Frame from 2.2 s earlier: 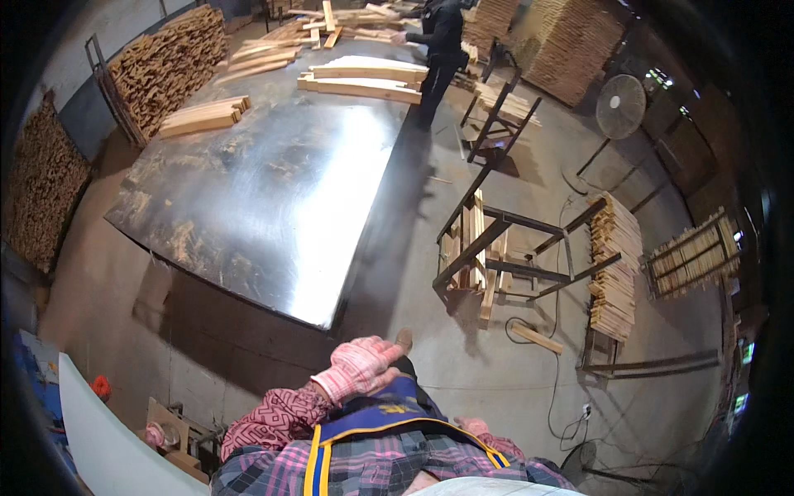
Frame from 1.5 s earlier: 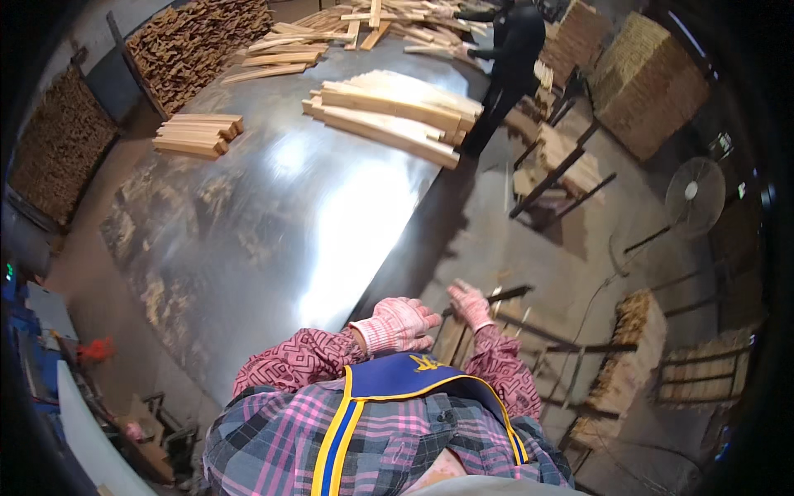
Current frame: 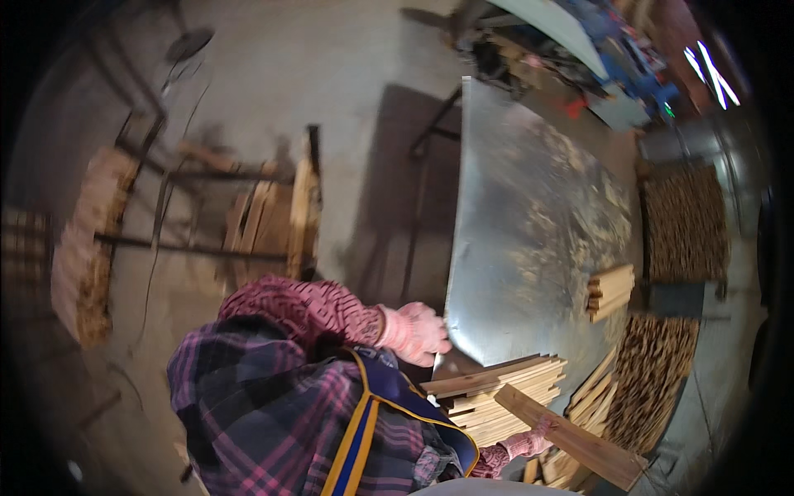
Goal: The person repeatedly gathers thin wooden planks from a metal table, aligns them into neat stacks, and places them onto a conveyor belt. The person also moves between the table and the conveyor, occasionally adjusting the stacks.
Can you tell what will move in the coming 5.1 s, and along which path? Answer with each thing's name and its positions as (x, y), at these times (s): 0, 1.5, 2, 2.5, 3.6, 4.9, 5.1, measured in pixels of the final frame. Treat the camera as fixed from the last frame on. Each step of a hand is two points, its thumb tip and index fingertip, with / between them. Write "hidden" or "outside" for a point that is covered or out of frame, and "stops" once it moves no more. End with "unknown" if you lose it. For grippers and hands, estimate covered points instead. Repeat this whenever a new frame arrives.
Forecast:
large stack of pale planks: (499, 397) (499, 397) (499, 397) (491, 398) (495, 264) (508, 296) (508, 296)
thick bundle of pale planks: hidden (475, 477) (475, 477) (475, 477) (475, 477) (496, 442) (542, 441)
left hand: (428, 364)/(445, 345) (280, 280)/(273, 272) (438, 352)/(449, 330) (452, 387)/(477, 351) (491, 236)/(510, 220) (529, 431)/(547, 407) (571, 452)/(601, 429)
right hand: (550, 420)/(558, 422) (334, 336)/(343, 335) (456, 455)/(459, 457) (480, 433)/(462, 440) (481, 399)/(483, 409) (531, 432)/(528, 432) (567, 451)/(566, 452)

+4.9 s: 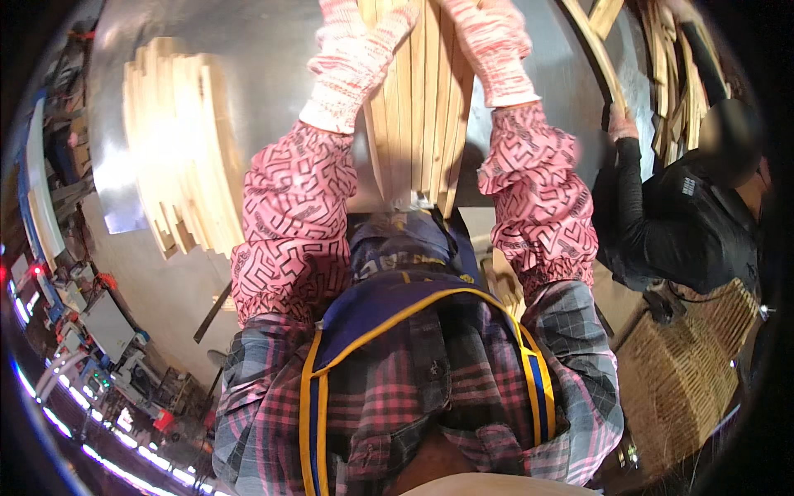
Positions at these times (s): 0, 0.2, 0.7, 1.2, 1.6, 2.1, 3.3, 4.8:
thick bundle of pale planks: (416, 99) outside (363, 61) (340, 81) (309, 103) (253, 126) hidden hidden
small bundle of pale planks: hidden hidden (579, 49) (579, 49) (579, 49) (579, 49) (579, 49) (473, 45)
right hand: (387, 9)/outside outside (385, 67)/(387, 30) (388, 103)/(395, 91) (319, 151)/(348, 114) (266, 161)/(309, 122) (598, 72)/(620, 68) (474, 141)/(470, 129)

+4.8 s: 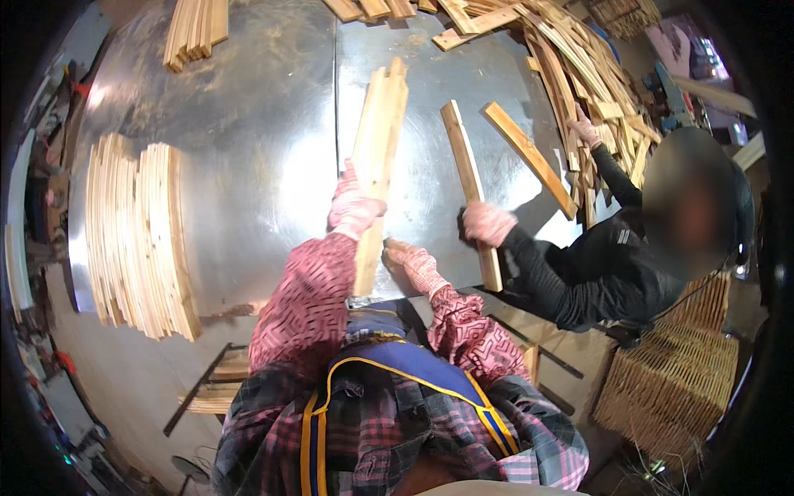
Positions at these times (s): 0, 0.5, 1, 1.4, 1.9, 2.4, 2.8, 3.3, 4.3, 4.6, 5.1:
small bundle of pale planks: (376, 167) (192, 219) (193, 247) hidden hidden hidden hidden hidden hidden hidden hidden
single narrow pale plank: (469, 184) (469, 184) (269, 166) (213, 492) (264, 448) (249, 436) hidden hidden hidden hidden hidden
long flat plank with knots: (478, 27) (478, 27) (478, 27) (478, 27) (478, 27) (478, 27) (478, 27) (478, 27) (467, 37) (450, 60) (448, 52)
short flat tan plank: hidden hidden hidden hidden hidden hidden hidden hidden hidden (544, 26) (533, 41)
left hand: (378, 202)/(342, 161) (208, 280)/(169, 260) (302, 245)/(292, 225) (238, 464)/(237, 466) (272, 435)/(272, 437) (276, 427)/(275, 427) (305, 376)/(305, 373) (305, 138)/(290, 136) (424, 33)/(422, 8) (430, 81)/(430, 64) (433, 61)/(444, 80)
right hand: (389, 254)/(387, 243) (476, 245)/(505, 228) (305, 285)/(300, 244) (370, 318)/(355, 300) (343, 382)/(339, 359) (334, 388)/(333, 364) (360, 357)/(357, 330) (465, 97)/(472, 83) (474, 24)/(473, 34) (530, 43)/(550, 47) (529, 93)/(552, 71)

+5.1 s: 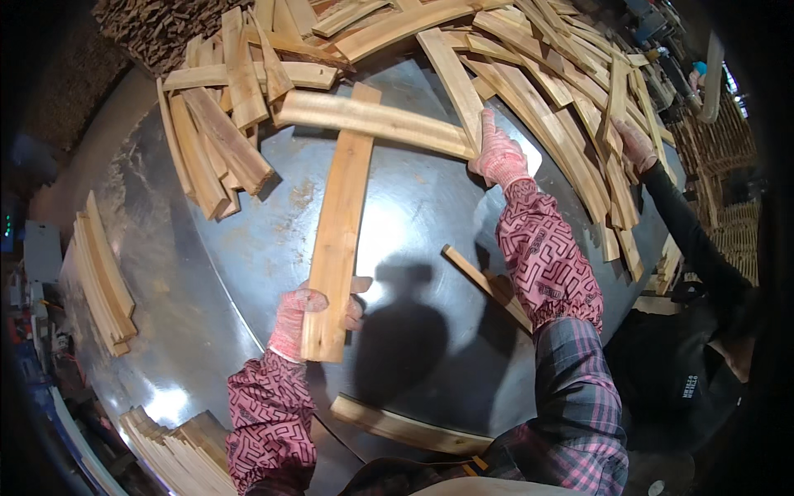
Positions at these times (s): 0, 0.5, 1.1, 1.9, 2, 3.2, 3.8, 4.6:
long flat plank with knots: (341, 223) (372, 288) (267, 435) (249, 452) (249, 455) hidden hidden hidden
short flat tan plank: (452, 84) (399, 297) (327, 451) (407, 362) (401, 373) (134, 267) (107, 260) (148, 319)
short flat tan plank: (409, 427) (409, 427) (409, 427) (399, 373) (393, 378) (134, 276) (102, 265) (138, 323)
wide reddish-brown plank: (230, 139) (230, 139) (230, 139) (230, 139) (230, 139) (230, 139) (230, 130) (371, 330)
bundle of long narrow planks: hidden (546, 261) (546, 261) (546, 261) (546, 261) (546, 261) (546, 261) (540, 289)
left hand: (322, 302)/(356, 280) (391, 381)/(380, 336) (295, 477)/(312, 453) (303, 472)/(269, 470) (319, 465)/(289, 459) (140, 273)/(122, 267) (144, 307)/(124, 284) (393, 363)/(385, 348)
right hand: (478, 171)/(496, 114) (395, 358)/(395, 330) (389, 452)/(374, 446) (457, 408)/(466, 361) (445, 410)/(455, 360) (178, 266)/(182, 265) (270, 196)/(275, 175) (531, 341)/(556, 301)

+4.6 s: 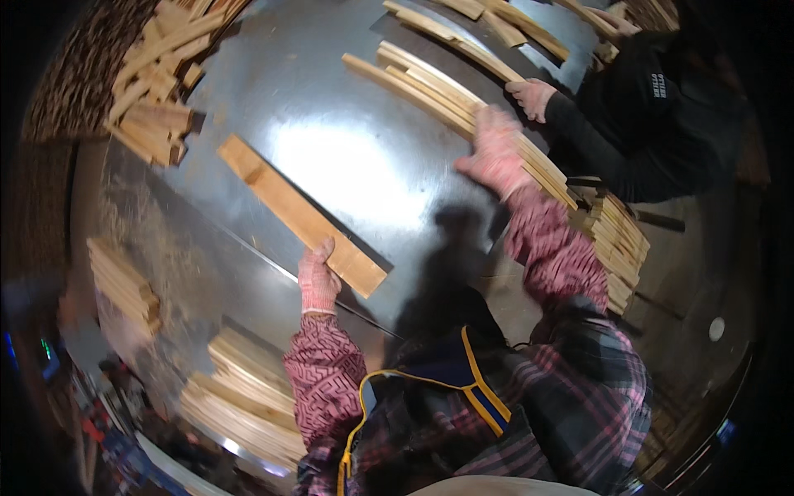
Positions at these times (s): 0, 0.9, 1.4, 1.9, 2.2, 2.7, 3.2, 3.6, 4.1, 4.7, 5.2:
large stack of pale planks: (242, 409) (242, 409) (242, 409) (242, 409) (242, 409) (242, 409) (242, 409) (242, 409) (242, 409) (176, 415) (180, 428)
wide reddish-brown plank: (301, 215) (195, 334) (215, 352) (234, 361) (250, 307) (241, 367) (377, 487) (390, 403) (353, 452) hidden hidden
bundle of long narrow planks: (462, 118) (265, 240) (256, 278) (255, 309) (241, 254) (211, 244) (240, 259) (231, 222) (238, 247) hidden hidden
left hand: (328, 236)/(323, 226) (281, 273)/(267, 276) (234, 351)/(225, 358) (278, 363)/(270, 363) (307, 326)/(275, 321) (289, 396)/(286, 357) (391, 459)/(385, 463) (417, 389)/(416, 389) (344, 453)/(340, 455) (207, 429)/(211, 430) (184, 410)/(191, 403)
right hand: (461, 167)/(470, 118) (258, 223)/(272, 235) (263, 309)/(264, 292) (259, 341)/(264, 333) (276, 298)/(276, 290) (274, 301)/(275, 290) (260, 296)/(253, 288) (238, 276)/(248, 252) (244, 304)/(264, 282) (237, 301)/(256, 270) (259, 391)/(268, 370)

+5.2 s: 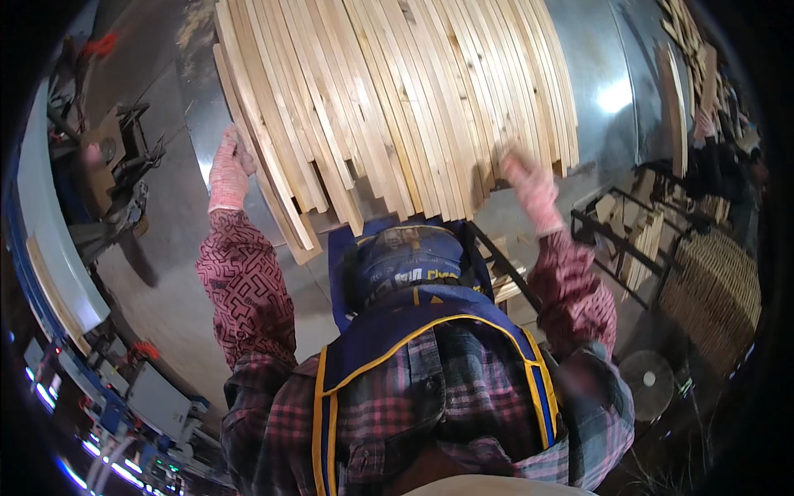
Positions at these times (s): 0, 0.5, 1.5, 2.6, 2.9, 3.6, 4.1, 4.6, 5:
large stack of pale planks: (378, 105) (352, 117) (304, 108) (465, 65) (468, 67) (460, 62) (356, 156) (284, 198) (187, 258)
left hand: (228, 131)/(240, 131) (243, 114)/(248, 123) (216, 115)/(228, 98) (420, 93)/(358, 62) (418, 84)/(354, 63) (371, 72)/(335, 42) (272, 154)/(239, 131) (229, 248)/(248, 234) (161, 299)/(175, 277)
right hand: (505, 160)/(519, 149) (460, 184)/(462, 175) (394, 116)/(417, 97) (572, 69)/(557, 75) (555, 90)/(556, 78) unknown

